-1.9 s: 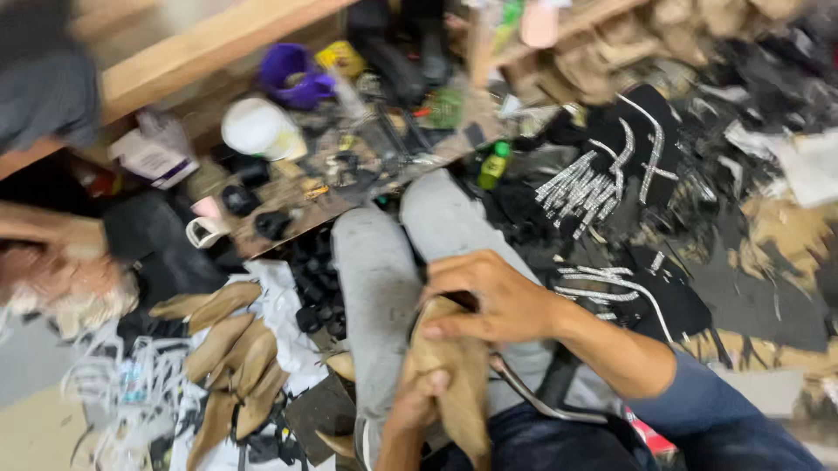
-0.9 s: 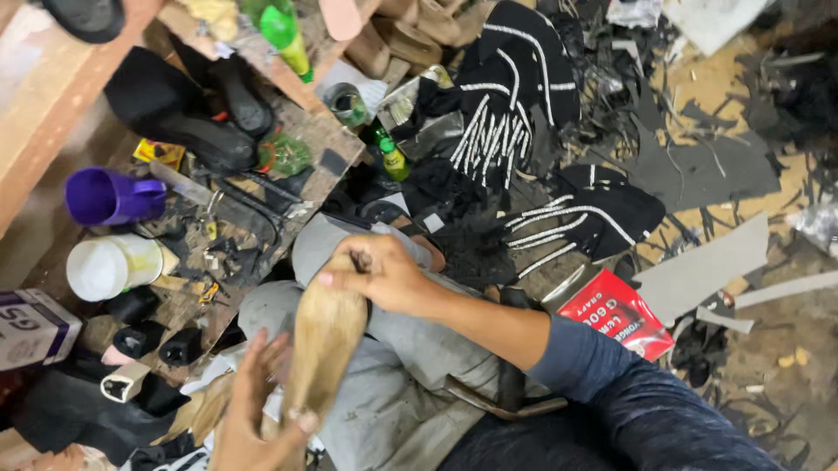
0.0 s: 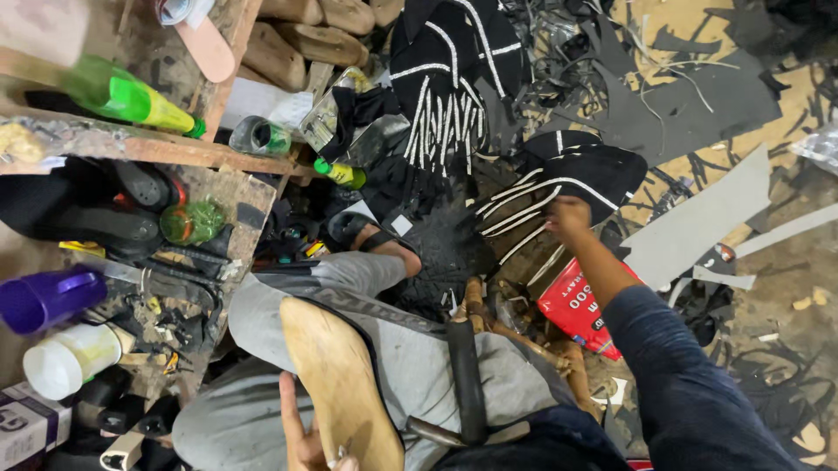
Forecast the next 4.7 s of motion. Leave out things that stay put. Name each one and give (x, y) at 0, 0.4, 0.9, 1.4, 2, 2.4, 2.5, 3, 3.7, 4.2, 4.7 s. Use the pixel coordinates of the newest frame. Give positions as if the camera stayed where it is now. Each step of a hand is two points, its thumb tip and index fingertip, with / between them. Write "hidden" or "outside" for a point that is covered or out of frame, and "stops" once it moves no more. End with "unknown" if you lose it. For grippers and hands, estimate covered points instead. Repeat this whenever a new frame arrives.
wooden shoe last: (340, 379) (342, 365) (343, 369) (342, 373) (347, 372) (350, 371) (352, 370) (352, 366) (344, 376) outside outside
black shoe upper with rhinestone trim: hidden hidden hidden (579, 165) (574, 166) (573, 164) (571, 163) (568, 165) (628, 95) (446, 230) (147, 454)
black shoe upper with rhinestone trim: (592, 177) (596, 176) (574, 153) (485, 199) (489, 196) (489, 196) (489, 196) (489, 196) (489, 196) (489, 196) hidden
left hand: (343, 445)/(312, 387) (360, 432)/(294, 374) (372, 430)/(285, 373) (366, 432)/(291, 377) (377, 434)/(295, 375) (385, 432)/(302, 372) (385, 433)/(296, 376) (388, 428)/(294, 373) (385, 429)/(293, 377) outside outside/(345, 465)
right hand: (545, 184)/(545, 176) (574, 192)/(649, 175) (575, 164)/(590, 162) (528, 185)/(553, 179) (522, 185)/(571, 185) (531, 180)/(575, 174) (526, 172)/(588, 162) (534, 160)/(552, 159) (653, 112)/(661, 119) unknown

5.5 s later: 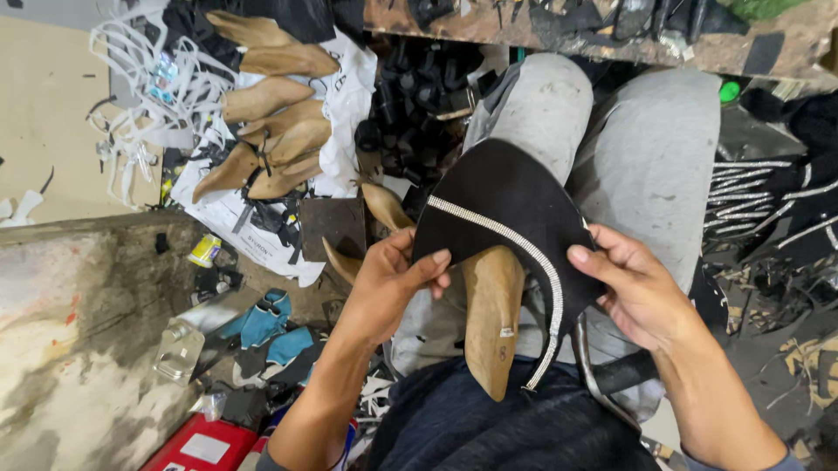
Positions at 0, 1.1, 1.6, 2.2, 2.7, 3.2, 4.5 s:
wooden shoe last: (494, 307) (499, 291) (522, 369) (516, 371) (517, 372) (434, 411) (583, 293)
black shoe upper with rhinestone trim: (504, 209) (536, 160) (535, 267) (523, 259) (526, 268) (433, 324) (612, 233)
left hand: (443, 258)/(447, 243) (455, 209)/(454, 217) (471, 304)/(470, 314) (458, 302)/(459, 319) (465, 305)/(468, 316) (409, 327)/(429, 315) (540, 222)/(538, 226)
right hand: (573, 255)/(556, 238) (594, 253)/(618, 245) (582, 328)/(581, 315) (579, 314)/(575, 315) (578, 320)/(574, 318) (526, 344)/(538, 340) (811, 261)/outside

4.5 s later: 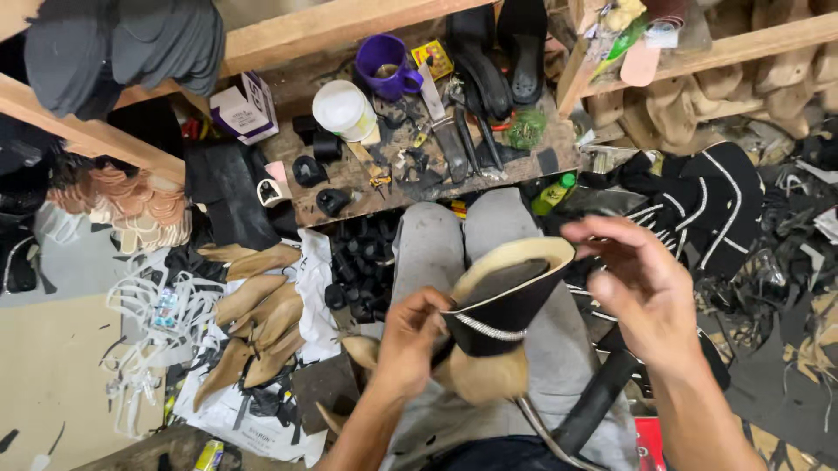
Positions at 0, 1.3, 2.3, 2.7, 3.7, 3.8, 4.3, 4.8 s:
wooden shoe last: (488, 356) (504, 457) outside outside outside outside (507, 261) (486, 221)
black shoe upper with rhinestone trim: (504, 304) (489, 360) (518, 366) (505, 380) (434, 434) (437, 441) (525, 253) (500, 207)
left hand: (449, 314)/(451, 317) (472, 405)/(488, 396) (468, 410)/(468, 417) (469, 422)/(479, 403) (462, 439)/(479, 434) (485, 438)/(503, 438) (436, 289)/(433, 283) (469, 262)/(448, 236)
right hand: (586, 274)/(584, 234) (541, 404)/(513, 362) (568, 412)/(547, 388) (548, 419)/(537, 401) (512, 429)/(509, 418) (511, 431)/(502, 417) (620, 257)/(647, 245) (487, 251)/(480, 235)

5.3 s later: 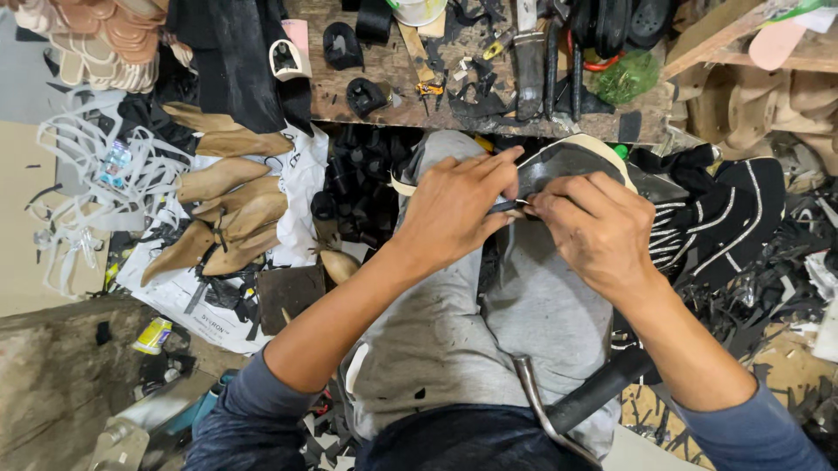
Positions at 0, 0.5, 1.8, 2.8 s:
wooden shoe last: (550, 177) (538, 189) (525, 201) (514, 206)
black shoe upper with rhinestone trim: (566, 164) (541, 186) (536, 191) (521, 167)
left hand: (512, 222)/(506, 188) (510, 228)/(518, 175) (525, 233)/(528, 122) (488, 240)/(481, 205)
right hand: (538, 206)/(539, 199) (522, 212)/(509, 138) (532, 216)/(529, 195) (537, 236)/(528, 209)

